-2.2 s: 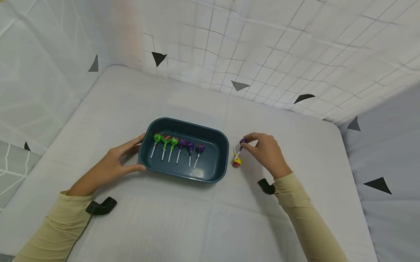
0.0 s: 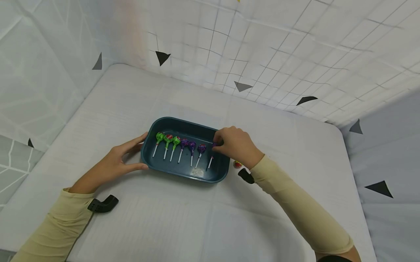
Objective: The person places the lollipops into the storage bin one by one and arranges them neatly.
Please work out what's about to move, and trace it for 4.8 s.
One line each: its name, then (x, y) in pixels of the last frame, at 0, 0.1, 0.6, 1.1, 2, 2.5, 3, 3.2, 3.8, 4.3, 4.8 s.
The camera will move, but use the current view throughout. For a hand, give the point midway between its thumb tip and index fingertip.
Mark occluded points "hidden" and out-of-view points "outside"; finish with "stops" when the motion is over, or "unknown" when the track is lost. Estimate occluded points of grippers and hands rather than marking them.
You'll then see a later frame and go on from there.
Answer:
right hand: (218, 147) (217, 148) (213, 150) (211, 150) (211, 149) (220, 143) (241, 150) (243, 157) (243, 163) (246, 161) (246, 158)

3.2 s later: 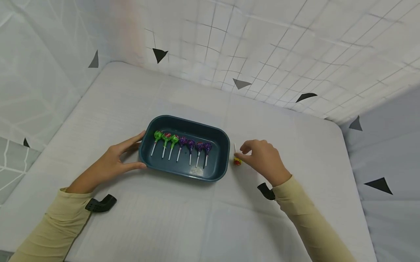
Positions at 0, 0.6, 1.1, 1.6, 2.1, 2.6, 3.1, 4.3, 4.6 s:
yellow lollipop: (237, 160) (238, 158) (241, 158) (242, 160) (242, 158) (243, 154) (243, 149) (219, 145) (217, 147)
right hand: (242, 156) (243, 161) (245, 159) (245, 156) (246, 159) (247, 155) (247, 149) (223, 145) (220, 147)

